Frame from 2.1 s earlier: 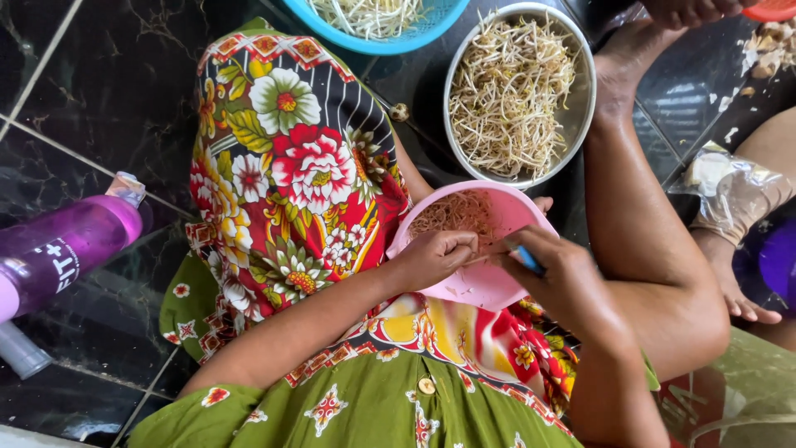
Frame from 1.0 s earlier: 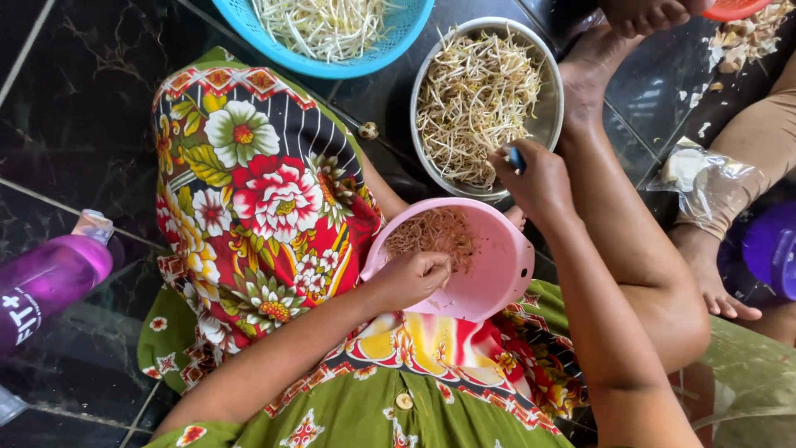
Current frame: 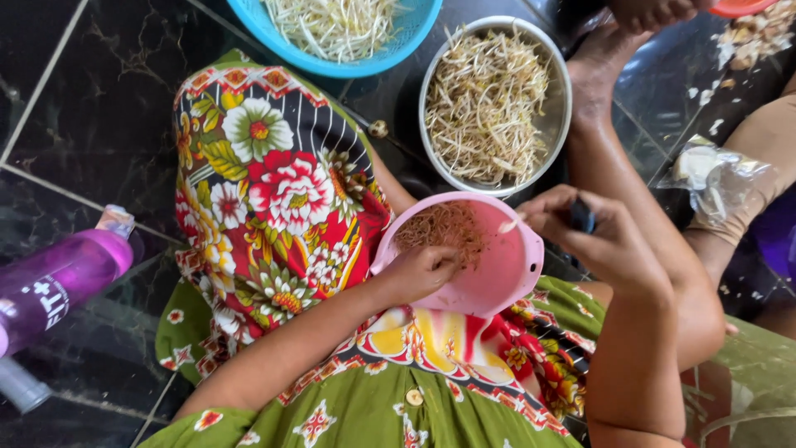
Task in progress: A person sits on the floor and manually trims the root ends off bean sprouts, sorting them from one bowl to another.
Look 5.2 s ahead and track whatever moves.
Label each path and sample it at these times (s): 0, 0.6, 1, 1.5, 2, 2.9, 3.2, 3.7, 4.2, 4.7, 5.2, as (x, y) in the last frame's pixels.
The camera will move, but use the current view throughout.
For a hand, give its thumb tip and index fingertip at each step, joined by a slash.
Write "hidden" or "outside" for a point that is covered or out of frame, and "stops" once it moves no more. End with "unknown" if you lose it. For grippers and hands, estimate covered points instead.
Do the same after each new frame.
blue and black utility knife: (582, 218) (493, 263) (528, 293) hidden hidden hidden (477, 283) (475, 272) (485, 277) (494, 281) (492, 280)
white bean sprout: (511, 224) (466, 259) (459, 262) (462, 257) (460, 255) hidden hidden hidden (452, 240) (449, 241) hidden
left hand: (450, 269)/(450, 281) (453, 258)/(461, 272) (451, 257)/(458, 272) (450, 256)/(460, 270) (449, 255)/(460, 260) (443, 243)/(449, 253) (447, 239)/(451, 248) (447, 234)/(452, 240) (450, 243)/(453, 249) (446, 238)/(451, 241) (445, 236)/(447, 248)
right hand: (532, 212)/(526, 198) (474, 270)/(475, 256) (535, 244)/(496, 237) (492, 267)/(475, 250) (484, 267)/(468, 251) (493, 276)/(479, 261) (452, 288)/(466, 284) (455, 278)/(466, 270) (463, 280)/(471, 275) (479, 289)/(476, 271) (474, 289)/(475, 278)

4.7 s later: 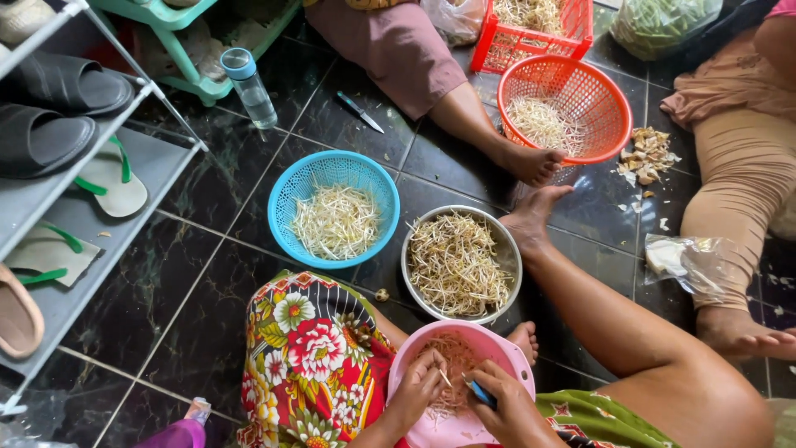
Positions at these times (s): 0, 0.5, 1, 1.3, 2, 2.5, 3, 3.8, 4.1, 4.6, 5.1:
blue and black utility knife: (481, 393) (475, 389) (476, 392) (473, 382) (482, 375) (507, 401) (495, 393) (477, 380) (481, 378) (491, 380) (472, 340)
white bean sprout: (443, 375) hidden hidden hidden hidden (452, 373) (448, 370) (451, 370) (456, 372) (452, 372) (445, 348)
left hand: (440, 373)/(443, 373) (440, 373)/(444, 382) (437, 381)/(443, 384) (442, 379)/(450, 383) (446, 383)/(453, 391) (439, 379)/(445, 387) (440, 374)/(446, 384) (440, 377)/(445, 388) stops
right hand: (472, 404)/(463, 388) (463, 402)/(459, 390) (462, 405)/(457, 394) (459, 390)/(454, 380) (468, 389)/(462, 375) (503, 356)/(475, 357) (462, 384)/(452, 364) (457, 384)/(455, 364) (465, 378)/(460, 358) (462, 384)/(460, 368) (457, 349)/(459, 340)

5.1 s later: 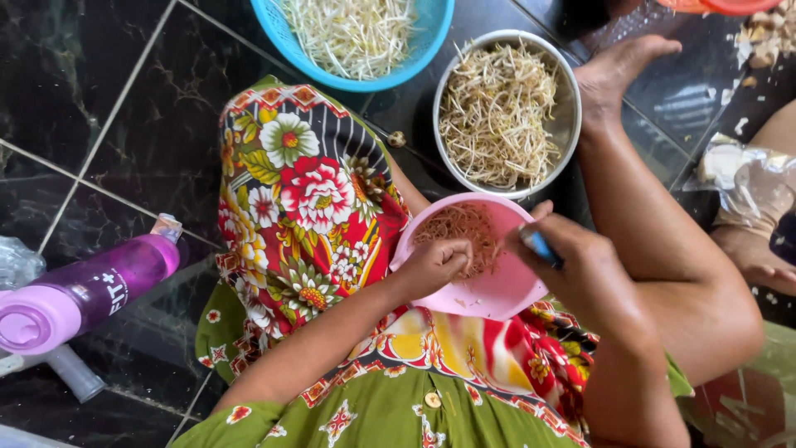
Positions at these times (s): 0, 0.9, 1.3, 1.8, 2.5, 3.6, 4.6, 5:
blue and black utility knife: (541, 248) (533, 262) (520, 278) (599, 206) (562, 167) (581, 161) (584, 162) (587, 165)
left hand: (461, 260)/(466, 272) (473, 285)/(469, 294) (468, 282)/(468, 291) stops
right hand: (516, 251)/(521, 242) (517, 275)/(508, 224) (506, 280)/(498, 255) (563, 205)/(556, 187) (541, 163)/(543, 155) (557, 165)/(559, 153) (547, 168)/(554, 159) (542, 174)/(549, 164)

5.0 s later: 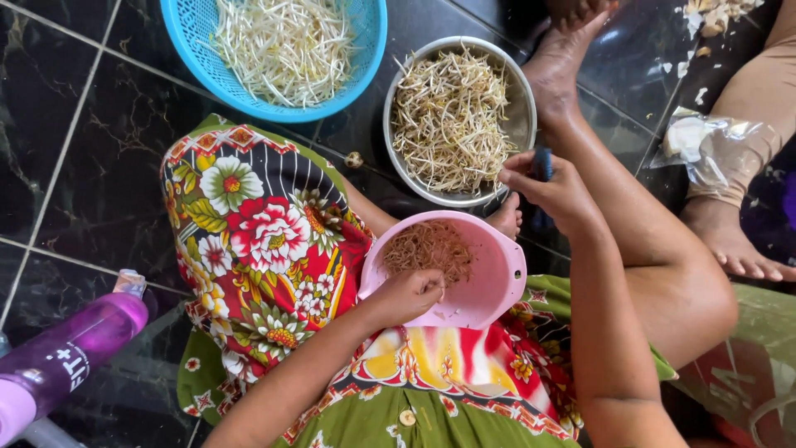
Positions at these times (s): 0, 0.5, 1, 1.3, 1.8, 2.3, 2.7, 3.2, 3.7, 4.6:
blue and black utility knife: (544, 165) (561, 211) (489, 300) (485, 296) (477, 291) (472, 282) (472, 281) (478, 284) (484, 286) (485, 288)
white bean sprout: (500, 178) (512, 202) (456, 267) (455, 271) (446, 272) (448, 270) (449, 274) (450, 270) stops
left hand: (437, 293)/(438, 300) (437, 295)/(438, 302) (438, 281)/(444, 288) (432, 275)/(442, 285) (433, 274)/(444, 283) (430, 274)/(437, 284) stops
right hand: (501, 179)/(507, 167) (511, 215)/(513, 204) (460, 293)/(457, 285) (453, 292)/(451, 284) (443, 281)/(443, 268) (472, 287)/(460, 259) (469, 288)/(461, 265) (474, 285)/(466, 253) (457, 283)/(452, 268) (466, 268)/(451, 256)

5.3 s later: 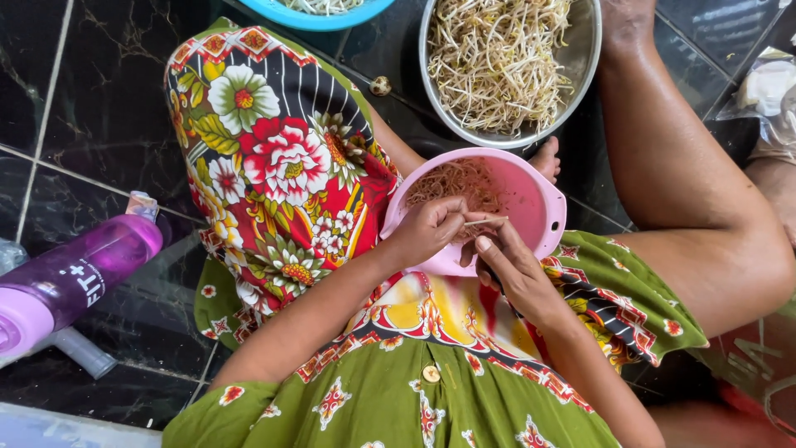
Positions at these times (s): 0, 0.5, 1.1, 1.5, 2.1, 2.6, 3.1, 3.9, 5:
blue and black utility knife: (508, 266) (501, 284) hidden hidden (479, 218) (490, 240) (508, 238) hidden hidden
white bean sprout: (483, 220) (487, 216) (467, 215) hidden hidden hidden hidden hidden hidden
right hand: (488, 241)/(469, 215) (483, 236)/(471, 218) (480, 219)/(471, 202) outside (460, 230)/(455, 212) (465, 239)/(473, 232) (481, 236)/(488, 227) (478, 245)/(470, 218) (478, 240)/(474, 220)

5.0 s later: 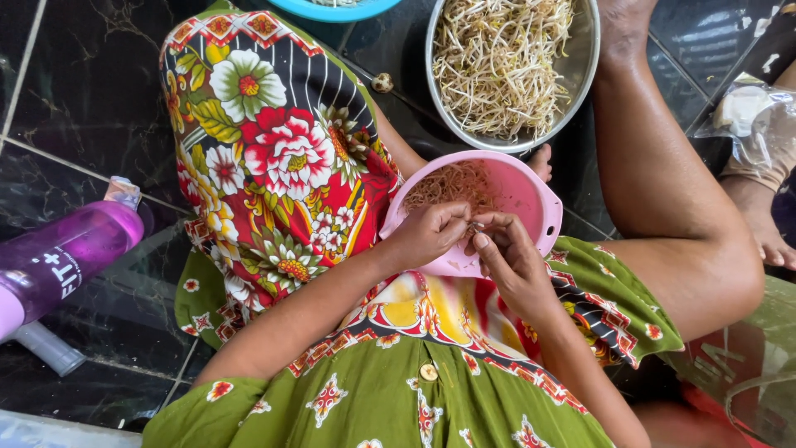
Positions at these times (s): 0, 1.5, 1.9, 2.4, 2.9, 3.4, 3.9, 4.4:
blue and black utility knife: hidden outside (508, 104) (527, 106) (561, 218) (496, 225) (490, 259) (494, 276)
white bean sprout: hidden hidden hidden (501, 101) (498, 234) (467, 221) stops
right hand: (482, 239)/(478, 219) outside (500, 107)/(495, 91) (506, 111)/(508, 93) (528, 230)/(520, 214) (472, 232)/(479, 217) (493, 231)/(478, 202) (483, 226)/(471, 211)

